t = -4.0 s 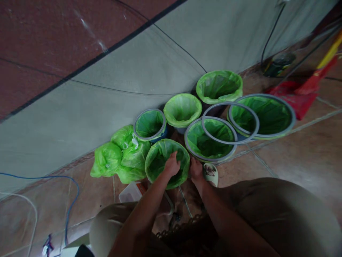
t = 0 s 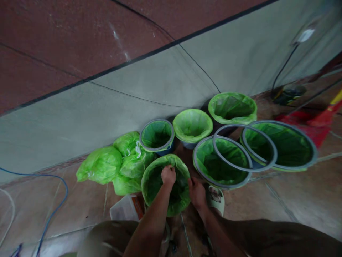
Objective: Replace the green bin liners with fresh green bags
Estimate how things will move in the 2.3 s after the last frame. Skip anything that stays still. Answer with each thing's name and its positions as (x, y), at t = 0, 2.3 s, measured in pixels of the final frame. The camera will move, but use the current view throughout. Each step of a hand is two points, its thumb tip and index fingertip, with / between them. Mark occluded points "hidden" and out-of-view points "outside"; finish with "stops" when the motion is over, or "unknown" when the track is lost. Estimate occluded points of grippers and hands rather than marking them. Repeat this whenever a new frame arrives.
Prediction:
left hand: (173, 168)/(174, 169) (146, 175)/(146, 168)

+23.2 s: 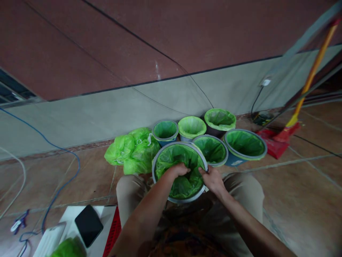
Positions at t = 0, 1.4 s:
grey plastic bin rim ring: (180, 172) (175, 167)
left hand: (192, 170)/(191, 170) (166, 181)/(164, 178)
right hand: (200, 168)/(200, 169) (189, 175)/(190, 177)

